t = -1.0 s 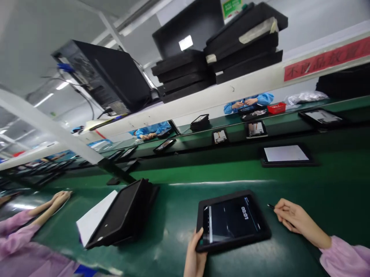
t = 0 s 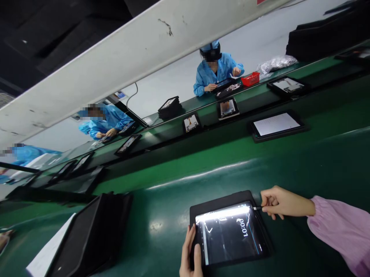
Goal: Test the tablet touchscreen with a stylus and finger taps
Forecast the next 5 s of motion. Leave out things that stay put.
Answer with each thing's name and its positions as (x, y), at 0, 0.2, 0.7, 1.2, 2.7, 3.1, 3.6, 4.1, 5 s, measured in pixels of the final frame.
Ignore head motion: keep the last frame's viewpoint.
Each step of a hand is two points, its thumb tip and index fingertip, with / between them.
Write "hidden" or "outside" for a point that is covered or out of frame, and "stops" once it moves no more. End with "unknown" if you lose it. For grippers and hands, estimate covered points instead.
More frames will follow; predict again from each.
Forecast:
tablet on black foam tray: (230, 233) (230, 234) (229, 232) (225, 230) (219, 233) stops
left hand: (194, 243)/(194, 229) (209, 267)/(190, 228) (212, 268)/(188, 227) (211, 262)/(186, 226) (253, 263)/(245, 236) (252, 264)/(248, 238) (259, 247)/(244, 215) (270, 267)/(245, 218) (268, 260)/(246, 220)
right hand: (260, 209)/(267, 209) (259, 209)/(267, 208) (257, 208)/(266, 209) (251, 202)/(258, 207) (248, 206)/(262, 212) (250, 206)/(262, 214) (249, 204)/(257, 210) (253, 207)/(256, 205) (260, 203)/(269, 209)

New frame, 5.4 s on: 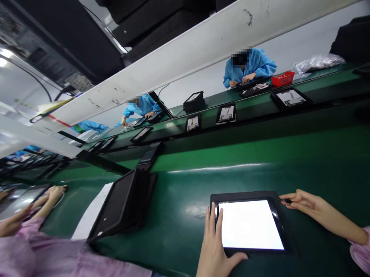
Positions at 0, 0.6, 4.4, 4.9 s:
black cable with stylus-like plug: (287, 201) (287, 199) (278, 188) (277, 201)
right hand: (291, 202)/(297, 209) (294, 201)/(295, 205) (283, 191)/(283, 196) (281, 203)/(282, 206)

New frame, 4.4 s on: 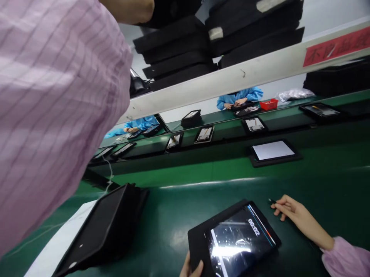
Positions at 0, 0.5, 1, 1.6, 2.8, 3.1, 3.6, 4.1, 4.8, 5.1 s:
black cable with stylus-like plug: (272, 202) (272, 216) (272, 217) (271, 214) (271, 215) (271, 215) stops
right hand: (276, 203)/(277, 210) (275, 217)/(277, 220) (275, 215)/(274, 222) (274, 209)/(274, 219) (278, 198)/(272, 201) (271, 213)/(274, 223) (275, 213)/(277, 223) stops

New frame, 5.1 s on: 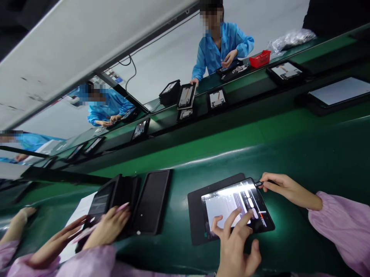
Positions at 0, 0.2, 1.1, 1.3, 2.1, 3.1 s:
black cable with stylus-like plug: (260, 183) (260, 183) (259, 186) (261, 190) stops
left hand: (247, 237)/(254, 235) (250, 235)/(256, 232) (210, 217)/(192, 200) (230, 249)/(204, 214) (263, 229)/(254, 202) (276, 249)/(254, 207)
right hand: (262, 182)/(264, 190) (262, 182)/(265, 191) (260, 187)/(266, 196) (261, 190)/(271, 200) (266, 193)/(274, 199) (264, 192)/(270, 200)

